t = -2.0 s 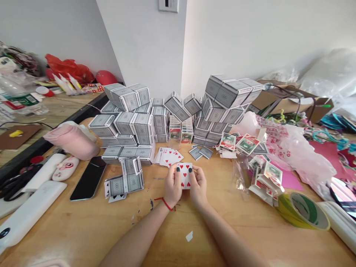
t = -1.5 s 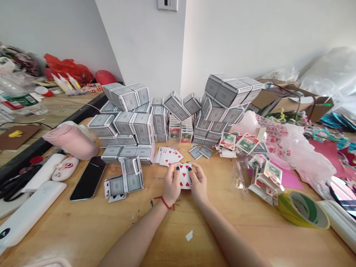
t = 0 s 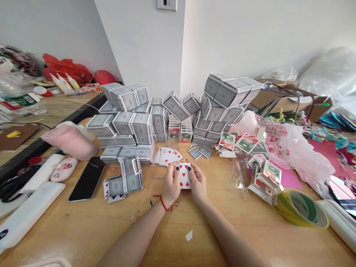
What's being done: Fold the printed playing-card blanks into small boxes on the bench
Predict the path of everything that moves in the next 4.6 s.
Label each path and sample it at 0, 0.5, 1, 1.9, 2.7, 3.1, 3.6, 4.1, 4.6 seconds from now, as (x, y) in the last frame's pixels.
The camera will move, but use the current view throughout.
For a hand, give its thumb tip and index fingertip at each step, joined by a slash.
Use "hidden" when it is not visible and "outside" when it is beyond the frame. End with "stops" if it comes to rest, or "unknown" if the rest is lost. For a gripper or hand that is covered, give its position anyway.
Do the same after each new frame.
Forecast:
left hand: (178, 170)/(181, 164) (179, 169)/(183, 165) (179, 170)/(183, 167) (176, 171)/(180, 171) (181, 168)/(183, 171) (182, 169)/(183, 172) (182, 168)/(185, 170) (179, 165)/(181, 166) (181, 168)/(177, 173)
right hand: (189, 170)/(188, 163) (190, 169)/(190, 167) (190, 170)/(190, 168) (191, 169)/(188, 171) (186, 171)/(180, 174) (186, 171)/(180, 178) (183, 174)/(177, 174) (187, 172)/(183, 172) (189, 169)/(189, 168)

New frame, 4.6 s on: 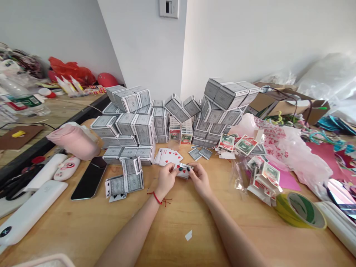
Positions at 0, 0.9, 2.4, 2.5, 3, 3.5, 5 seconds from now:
folded pair of hearts playing cards: (183, 171) (184, 173) (185, 177) (184, 177) (182, 179) (179, 178) (184, 170)
left hand: (181, 169)/(177, 174) (179, 166)/(183, 166) (179, 171)/(184, 172) (179, 171)/(184, 172) (179, 172)/(185, 174) (179, 170)/(185, 171) (180, 169)/(181, 163)
right hand: (189, 169)/(189, 169) (190, 170)/(189, 171) (191, 173)/(190, 171) (191, 174)/(190, 170) (187, 174)/(184, 173) (182, 178)/(178, 181) (188, 169)/(190, 166)

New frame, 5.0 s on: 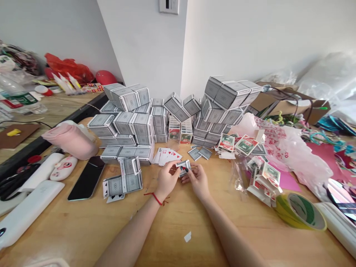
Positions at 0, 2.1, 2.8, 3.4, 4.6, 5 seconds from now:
left hand: (180, 169)/(180, 163) (185, 176)/(182, 159) (186, 177)/(186, 161) (183, 178)/(185, 162) (183, 177)/(190, 162) (185, 182)/(193, 164)
right hand: (188, 169)/(190, 166) (194, 168)/(187, 163) (194, 167)/(190, 161) (190, 170)/(189, 165) (186, 172)/(184, 165) (187, 174)/(187, 165)

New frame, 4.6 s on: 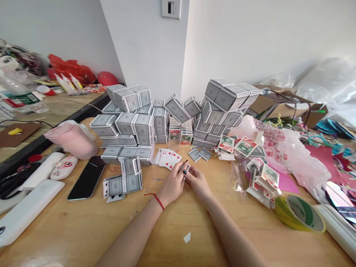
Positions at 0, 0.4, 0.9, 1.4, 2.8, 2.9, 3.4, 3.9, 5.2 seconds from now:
left hand: (183, 177)/(190, 162) (185, 183)/(193, 165) (186, 173)/(186, 164) (190, 178)/(191, 167) (179, 176)/(186, 163) (178, 176)/(186, 163) (180, 176)/(184, 163) (180, 176)/(185, 164) (180, 175)/(183, 161)

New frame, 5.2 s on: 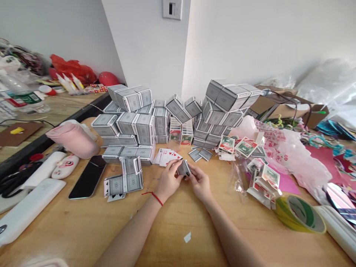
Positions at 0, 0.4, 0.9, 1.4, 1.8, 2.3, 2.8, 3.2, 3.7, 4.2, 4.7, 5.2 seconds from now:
folded pair of hearts playing cards: (184, 168) (185, 168) (185, 178) (186, 179) (185, 179) (185, 176) (187, 173) (187, 171) (191, 155) stops
red hearts playing card: (173, 157) (173, 157) (173, 157) (173, 157) (173, 157) (173, 157) (173, 157) (173, 157) (173, 159) (178, 161) (192, 165) (192, 165)
left hand: (180, 175)/(183, 162) (183, 177)/(184, 162) (182, 170)/(183, 170) (184, 173)/(183, 176) (182, 173)/(182, 179) (181, 170)/(182, 176) (176, 164)/(180, 171) (183, 171)/(182, 179) (175, 167)/(169, 155) (177, 170)/(174, 157) (176, 169)/(174, 158) (173, 166)/(174, 159)
right hand: (188, 174)/(187, 164) (190, 172)/(188, 168) (188, 171)/(186, 178) (188, 171)/(186, 181) (189, 171)/(185, 182) (187, 175)/(186, 185) (193, 169)/(192, 179) (191, 168)/(189, 179) (195, 165)/(194, 162) (193, 166)/(191, 165) (198, 165)/(198, 169) (197, 165)/(198, 168)

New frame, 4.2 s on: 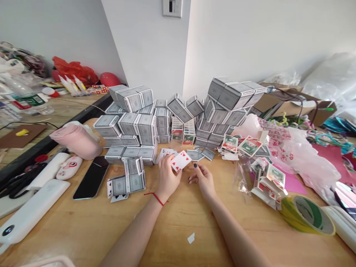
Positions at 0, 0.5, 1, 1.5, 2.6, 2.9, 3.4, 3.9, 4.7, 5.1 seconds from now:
red hearts playing card: (181, 161) (194, 165) (195, 165) (190, 163) (188, 171) stops
red hearts playing card: (169, 154) (174, 158) (173, 157) (184, 162) (187, 170) stops
left hand: (180, 170)/(176, 157) (178, 169)/(176, 158) (175, 166)/(176, 159) (186, 174)/(190, 167) (181, 167)/(183, 168) (181, 167)/(183, 167) (181, 167)/(182, 168) (181, 168)/(183, 169) (182, 167)/(183, 170) (180, 170)/(185, 169)
right hand: (195, 166)/(194, 165) (201, 165)/(201, 168) (199, 165)/(201, 168) (193, 168)/(190, 166) (193, 169)/(189, 169) stops

